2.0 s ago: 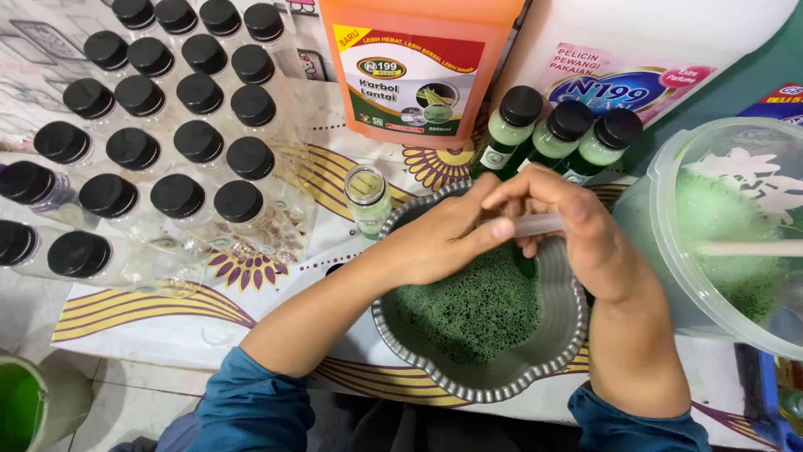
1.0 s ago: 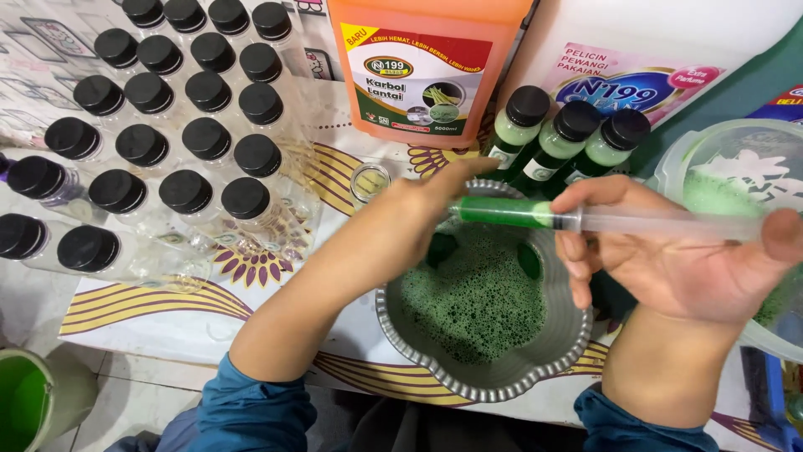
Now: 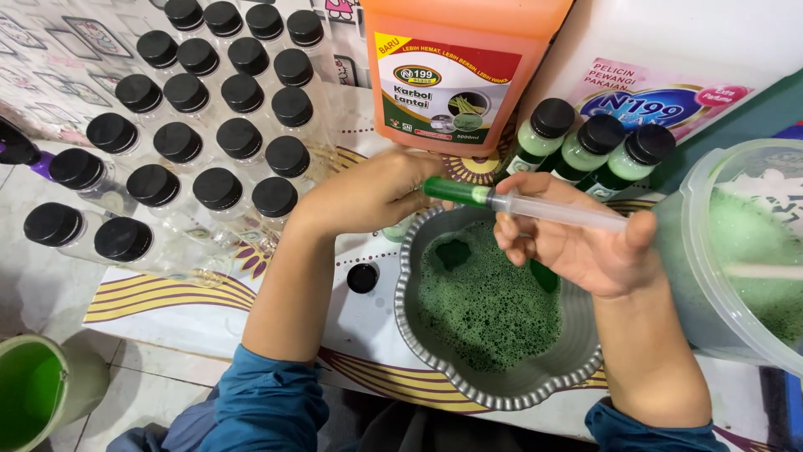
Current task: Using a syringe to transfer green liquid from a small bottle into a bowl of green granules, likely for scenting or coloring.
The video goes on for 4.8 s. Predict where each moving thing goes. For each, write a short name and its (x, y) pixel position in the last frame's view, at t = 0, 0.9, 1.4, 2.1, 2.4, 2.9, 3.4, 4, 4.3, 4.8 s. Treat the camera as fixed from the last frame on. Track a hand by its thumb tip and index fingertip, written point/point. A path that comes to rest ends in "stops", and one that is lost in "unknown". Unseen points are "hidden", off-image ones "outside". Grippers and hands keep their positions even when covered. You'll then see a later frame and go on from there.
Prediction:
clear plastic syringe with thin tube: (496, 201) (485, 213) (500, 192) (494, 210) (560, 177) (512, 234) (527, 218) (528, 200) (525, 210) (541, 206)
left hand: (415, 203)/(427, 199) (429, 205)/(440, 211) (422, 223)/(469, 134) (390, 222)/(432, 152) (393, 228)/(429, 157) (512, 255)/(535, 208) (537, 224)/(549, 214) (528, 209)/(537, 206) (544, 216)/(537, 242) (542, 213)/(545, 214)
right hand: (649, 220)/(506, 191) (522, 234)/(510, 214) (562, 210)/(538, 195) (549, 233)/(529, 214) (670, 184)/(624, 172) (527, 235)/(523, 217) (547, 213)/(539, 212) (525, 212)/(509, 181) (557, 193)/(526, 203) (558, 200)/(535, 196)

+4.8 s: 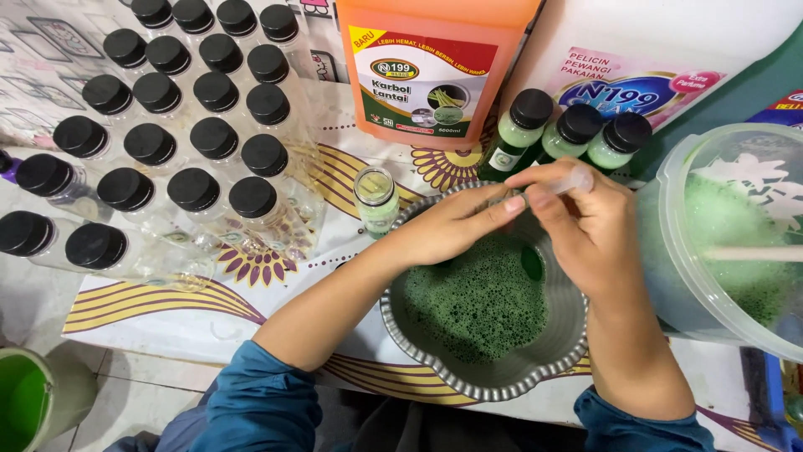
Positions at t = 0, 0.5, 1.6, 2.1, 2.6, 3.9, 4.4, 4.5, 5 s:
clear plastic syringe with thin tube: (517, 195) (510, 210) (498, 188) (469, 182) (457, 194) (446, 209) (485, 187) (482, 184) (455, 219)
left hand: (518, 201)/(524, 202) (497, 196)/(500, 157) (352, 189)/(350, 173) (378, 203)/(386, 188) (380, 203)/(386, 189) (385, 212)/(384, 198) (360, 224)/(389, 161) stops
right hand: (533, 188)/(511, 185) (615, 181)/(491, 198) (687, 176)/(506, 168) (609, 154)/(462, 160) (583, 195)/(461, 179) (503, 219)/(488, 209) (559, 199)/(537, 182) (548, 195)/(534, 177) (503, 252)/(501, 225)

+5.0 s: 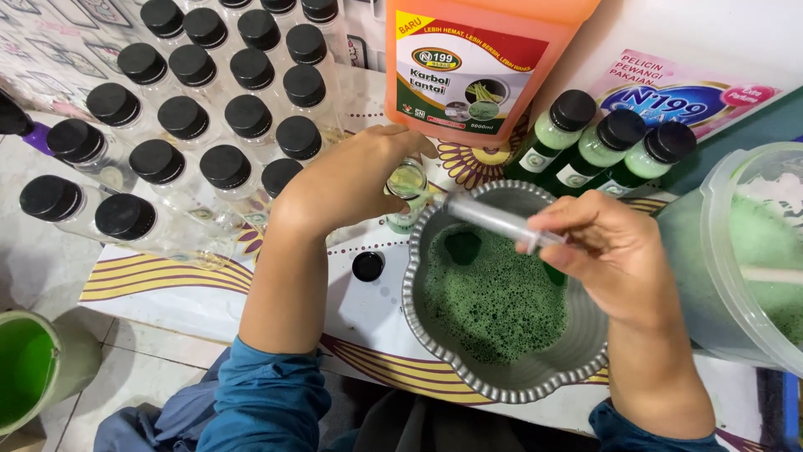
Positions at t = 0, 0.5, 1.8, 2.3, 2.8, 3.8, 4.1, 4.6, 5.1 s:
clear plastic syringe with thin tube: (496, 220) (495, 216) (529, 212) (543, 203) (550, 204) (543, 199) (569, 189) (577, 198) (553, 220)
left hand: (392, 214)/(424, 157) (391, 215)/(425, 162) (517, 242)/(515, 219) (542, 213)/(558, 208) (553, 210)/(547, 226) (560, 207)/(523, 239) (552, 192)/(553, 225) (559, 199)/(522, 247) (558, 190)/(526, 249)
right hand: (544, 258)/(545, 230) (529, 259)/(531, 230) (553, 203)/(557, 180) (557, 205)/(551, 195) (562, 191)/(555, 194) (582, 186)/(557, 195) (572, 187)/(550, 194) (579, 194)/(563, 196) (659, 168)/(540, 208)

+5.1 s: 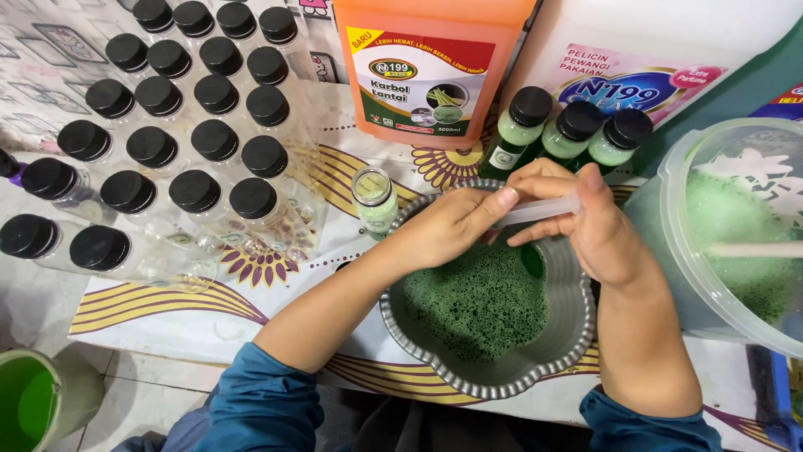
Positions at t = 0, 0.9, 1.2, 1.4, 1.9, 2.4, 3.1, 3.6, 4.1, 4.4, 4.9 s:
clear plastic syringe with thin tube: (512, 215) (498, 237) (509, 212) (531, 203) (508, 175) (492, 167) (464, 191) (457, 200) (455, 193) (446, 193) (491, 189)
left hand: (509, 186)/(491, 244) (503, 202)/(505, 184) (417, 230)/(416, 226) (414, 219)/(416, 215) (365, 174)/(368, 161) (368, 178)/(373, 164) (385, 210)/(397, 191) (385, 213)/(395, 193) (395, 213)/(400, 190) (396, 212)/(396, 189) (394, 189)/(402, 170)
right hand: (598, 157)/(504, 204) (559, 211)/(487, 230) (642, 161)/(503, 196) (719, 165)/(535, 182) (686, 169)/(522, 158) (662, 149)/(504, 150) (601, 167)/(470, 175) (583, 198)/(471, 187) (529, 185)/(487, 181) (504, 180)/(487, 181) (559, 182)/(530, 174)

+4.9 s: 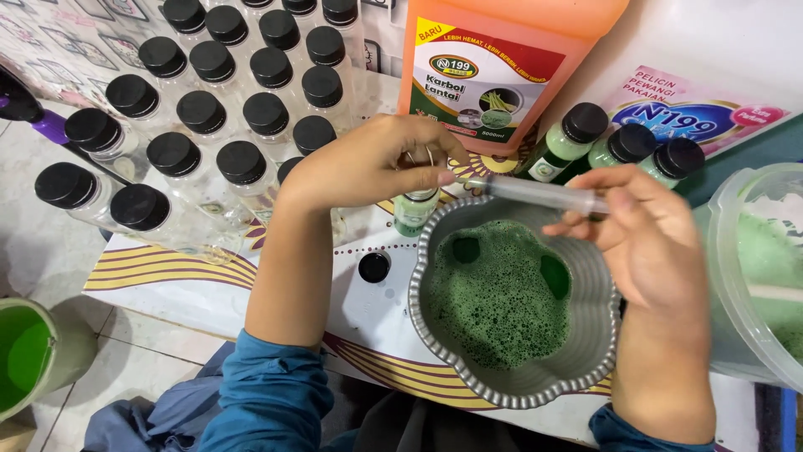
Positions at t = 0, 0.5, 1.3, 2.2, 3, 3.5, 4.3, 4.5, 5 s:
clear plastic syringe with thin tube: (540, 193) (548, 233) (554, 220) (571, 215) (563, 213) (564, 213) (561, 231) (549, 239) (549, 234)
left hand: (447, 181)/(455, 163) (548, 262)/(573, 192) (565, 228)/(555, 248) (565, 220)/(515, 251) (566, 226)/(531, 249) (569, 226)/(525, 249) (558, 207)/(542, 216) (556, 205)/(550, 213) (572, 198)/(559, 231)
right hand: (614, 194)/(583, 182) (605, 226)/(577, 217) (578, 226)/(573, 214) (579, 210)/(562, 208) (585, 205)/(582, 204) (586, 202)/(584, 205) (696, 214)/(542, 203) (632, 225)/(523, 224) (637, 212)/(524, 218)

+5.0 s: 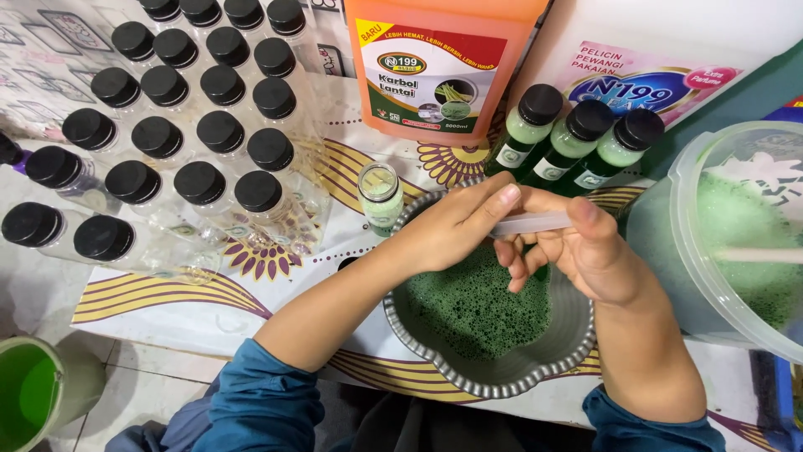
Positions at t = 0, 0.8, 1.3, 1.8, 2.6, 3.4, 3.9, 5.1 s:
clear plastic syringe with thin tube: (508, 225) (563, 188) (487, 181) (476, 179) (446, 192) (488, 173) (567, 169) (536, 220)
left hand: (519, 188)/(519, 220) (386, 176)/(390, 159) (420, 194)/(414, 179) (403, 198)/(411, 179) (398, 200)/(409, 183) (406, 208)/(396, 135) (414, 215)/(389, 134) (544, 230)/(541, 227)
right hand: (587, 194)/(489, 210) (765, 206)/(576, 174) (650, 158)/(483, 169) (609, 137)/(463, 171) (488, 193)/(463, 190) (559, 177)/(518, 170) (648, 177)/(606, 169) (549, 215)/(545, 214)

